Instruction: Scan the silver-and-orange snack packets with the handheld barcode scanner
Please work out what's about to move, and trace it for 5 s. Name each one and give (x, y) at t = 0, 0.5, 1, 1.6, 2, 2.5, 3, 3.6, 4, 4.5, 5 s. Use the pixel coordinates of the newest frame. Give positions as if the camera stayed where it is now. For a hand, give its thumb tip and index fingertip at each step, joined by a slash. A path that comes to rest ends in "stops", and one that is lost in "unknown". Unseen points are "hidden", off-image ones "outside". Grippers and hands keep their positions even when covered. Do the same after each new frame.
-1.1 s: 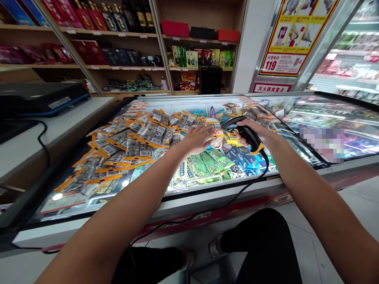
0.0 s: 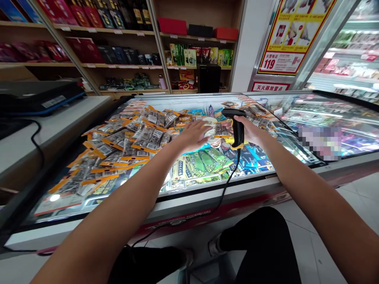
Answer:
black and yellow barcode scanner: (237, 125) (241, 133) (241, 133) (241, 133) (246, 122) (242, 124) (243, 128) (246, 132) (247, 124) (248, 123) (245, 133)
silver-and-orange snack packet: (221, 129) (212, 128) (213, 131) (213, 131) hidden hidden hidden hidden hidden hidden hidden
silver-and-orange snack packet: hidden hidden hidden hidden hidden hidden hidden hidden hidden (224, 131) (213, 128)
left hand: (210, 138)/(211, 127) (218, 148)/(221, 135) (220, 149)/(221, 136) (222, 150)/(221, 135) (219, 144)/(216, 130) (218, 144)/(223, 133) (225, 157)/(228, 140) (233, 162)/(230, 144) (227, 152)/(219, 139) (229, 154)/(229, 139) (224, 148)/(219, 135)
right hand: (234, 116)/(230, 125) (234, 124)/(235, 134) (233, 124)/(235, 136) (233, 123)/(236, 135) (242, 111)/(241, 120) (238, 114)/(234, 122) (238, 118)/(234, 129) (236, 124)/(240, 135) (241, 114)/(239, 124) (242, 111)/(237, 122) (235, 123)/(239, 135)

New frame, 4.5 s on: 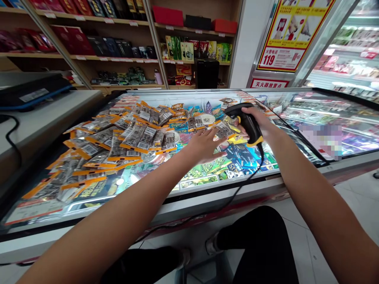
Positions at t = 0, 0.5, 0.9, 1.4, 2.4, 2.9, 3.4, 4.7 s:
black and yellow barcode scanner: (248, 121) (245, 132) (256, 115) (258, 113) (251, 129) (250, 123) (240, 114) (238, 121)
silver-and-orange snack packet: (223, 130) (211, 127) hidden hidden hidden hidden hidden hidden
left hand: (227, 154)/(228, 138) (222, 148)/(217, 134) (216, 145)/(209, 132) (223, 146)/(225, 137) (230, 158)/(235, 140) (233, 159)/(238, 142) (213, 140)/(209, 128) (224, 155)/(224, 137)
right hand: (242, 108)/(236, 121) (234, 121)/(238, 134) (251, 107)/(252, 114) (255, 105)/(253, 114) (241, 118)/(244, 129) (242, 112)/(242, 122) (235, 106)/(234, 111) (230, 112)/(232, 123)

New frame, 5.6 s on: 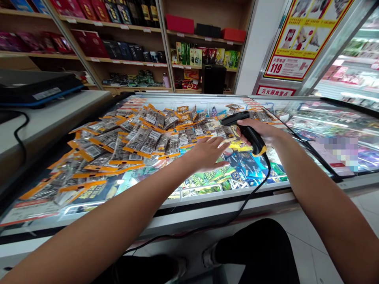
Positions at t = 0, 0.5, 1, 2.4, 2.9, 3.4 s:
black and yellow barcode scanner: (248, 132) (264, 115) hidden (256, 134) (247, 127) (240, 122)
left hand: (231, 164)/(231, 144) (227, 147)/(223, 136) (208, 136)/(205, 130) (225, 155)/(223, 136) (220, 147)/(209, 131) (219, 148)/(224, 133)
right hand: (238, 122)/(239, 131) (262, 105)/(259, 114) unknown

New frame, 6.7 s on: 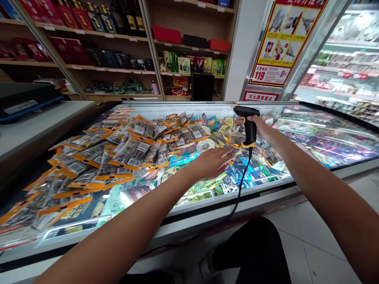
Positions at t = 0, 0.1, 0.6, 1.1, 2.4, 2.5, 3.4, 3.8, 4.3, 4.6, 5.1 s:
black and yellow barcode scanner: (250, 125) (246, 124) (248, 123) hidden (240, 136) (242, 140) (248, 129) (241, 132) (247, 138) stops
left hand: (227, 165)/(236, 156) (225, 165)/(233, 156) (226, 175)/(224, 151) (233, 181)/(225, 153) (231, 175)/(230, 153) (230, 176)/(227, 153) (226, 167)/(215, 151) (230, 176)/(230, 155) (229, 177)/(230, 156) (229, 177)/(229, 156) (226, 168)/(225, 152)

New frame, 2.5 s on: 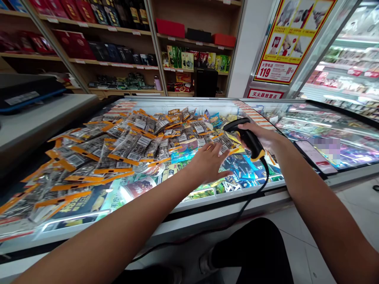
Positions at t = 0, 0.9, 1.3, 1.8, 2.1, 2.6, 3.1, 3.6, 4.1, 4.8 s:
black and yellow barcode scanner: (247, 136) (254, 125) (246, 127) (253, 134) (253, 134) (250, 132) (259, 134) (254, 137) (255, 138) (283, 137)
silver-and-orange snack packet: hidden hidden hidden hidden hidden hidden (234, 144) (216, 133) stops
left hand: (234, 174)/(231, 149) (230, 164)/(218, 147) (234, 174)/(234, 151) (233, 174)/(233, 152) (233, 174)/(233, 152) (230, 165)/(229, 149) (244, 176)/(239, 155) (242, 165)/(224, 142) (242, 167)/(230, 145) (240, 164)/(229, 147)
right hand: (239, 125)/(239, 135) (252, 113)/(249, 123) (242, 116)/(239, 127) (242, 122)/(245, 136) (242, 121)/(245, 136) (245, 122)/(244, 132) (251, 121)/(251, 135) (244, 125)/(245, 138) (244, 126)/(246, 137) (286, 124)/(277, 135)

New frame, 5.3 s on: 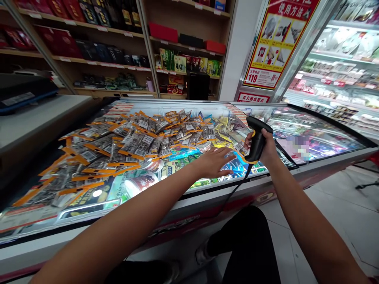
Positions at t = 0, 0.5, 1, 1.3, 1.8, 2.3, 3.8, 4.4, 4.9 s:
black and yellow barcode scanner: (258, 137) (259, 144) (259, 162) (257, 166) (256, 156) (239, 150) (228, 149) (228, 149) hidden
silver-and-orange snack packet: hidden (237, 149) (235, 149) (234, 151) (207, 144) hidden hidden hidden hidden
pile of silver-and-orange snack packets: (120, 147) (120, 147) (120, 147) (120, 147) (120, 147) (120, 147) (107, 156) (108, 154) (113, 156)
left hand: (233, 174)/(238, 158) (236, 178)/(238, 160) (241, 187)/(241, 163) (239, 187)/(240, 162) (229, 168)/(218, 156) (128, 153)/(123, 137) (45, 147)/(17, 126) (120, 220)/(134, 193) (124, 226)/(128, 190)
right hand: (263, 128)/(251, 137) (259, 134)/(247, 144) (251, 141)/(247, 155) (249, 144)/(246, 157) (246, 148)/(249, 153) (232, 148)/(241, 132) (153, 120)/(156, 104) (166, 111)/(168, 108) (137, 109)/(142, 111)

